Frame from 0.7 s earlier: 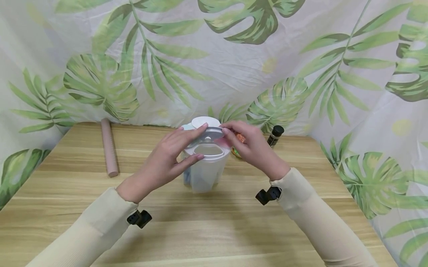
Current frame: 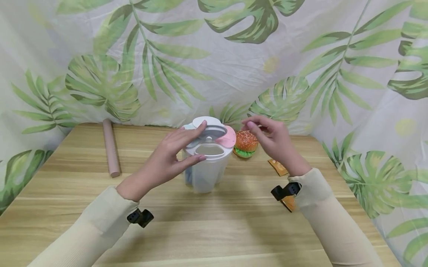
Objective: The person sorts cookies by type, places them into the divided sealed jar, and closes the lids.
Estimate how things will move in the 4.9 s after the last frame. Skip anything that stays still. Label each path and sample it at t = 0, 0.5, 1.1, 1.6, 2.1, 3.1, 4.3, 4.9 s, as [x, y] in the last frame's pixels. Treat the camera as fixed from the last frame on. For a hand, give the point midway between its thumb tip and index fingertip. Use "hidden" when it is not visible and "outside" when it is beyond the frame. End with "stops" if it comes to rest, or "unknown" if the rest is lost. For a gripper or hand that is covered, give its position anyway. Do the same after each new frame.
orange cookie packet: [278, 167] [278, 167] [278, 166] [283, 166] [280, 150] [231, 135] [209, 154] hidden
right hand: [237, 127] [264, 148] [268, 160] [272, 160] [270, 143] [230, 130] [208, 154] [206, 154]

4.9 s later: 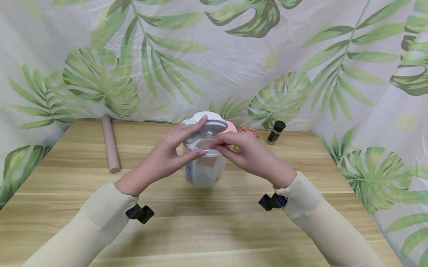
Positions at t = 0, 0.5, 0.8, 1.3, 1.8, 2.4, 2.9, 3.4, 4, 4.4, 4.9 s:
orange cookie packet: [299, 178] [299, 178] [299, 178] [299, 178] [299, 177] [300, 178] [305, 174] [300, 163] [268, 145] [247, 140] [226, 136]
right hand: [207, 151] [212, 147] [237, 147] [273, 158] [290, 171] [289, 174] [294, 170] [290, 156] [260, 140] [241, 135] [219, 131]

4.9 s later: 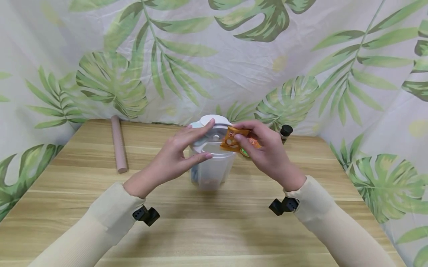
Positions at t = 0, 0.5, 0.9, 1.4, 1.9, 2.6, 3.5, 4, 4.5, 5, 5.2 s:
orange cookie packet: [234, 139] [225, 141] [219, 146] [219, 148] hidden hidden hidden hidden hidden hidden hidden
orange cookie packet: [298, 200] [298, 200] [298, 200] [298, 200] [298, 200] [298, 200] [296, 198] [297, 198] [300, 196] [298, 192] [292, 181]
right hand: [227, 134] [218, 136] [211, 143] [210, 149] [213, 150] [265, 156] [291, 193] [290, 193] [291, 190] [290, 184] [284, 172]

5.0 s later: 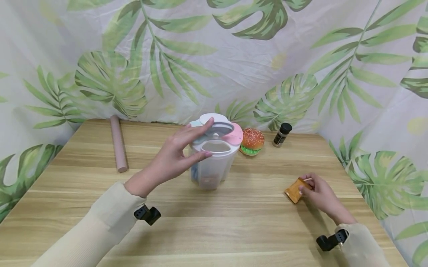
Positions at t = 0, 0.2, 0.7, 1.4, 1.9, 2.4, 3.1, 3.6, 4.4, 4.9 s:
orange cookie packet: [298, 190] [291, 178] [267, 146] [233, 136] [219, 135] [215, 145] hidden hidden hidden hidden
left hand: [204, 138] [204, 138] [204, 138] [203, 138] [203, 138] [203, 139] [203, 138] [204, 139] [205, 128] [206, 133]
right hand: [290, 182] [283, 170] [261, 138] [228, 128] [215, 130] [208, 143] [213, 143] [222, 125] [220, 129] [221, 136]

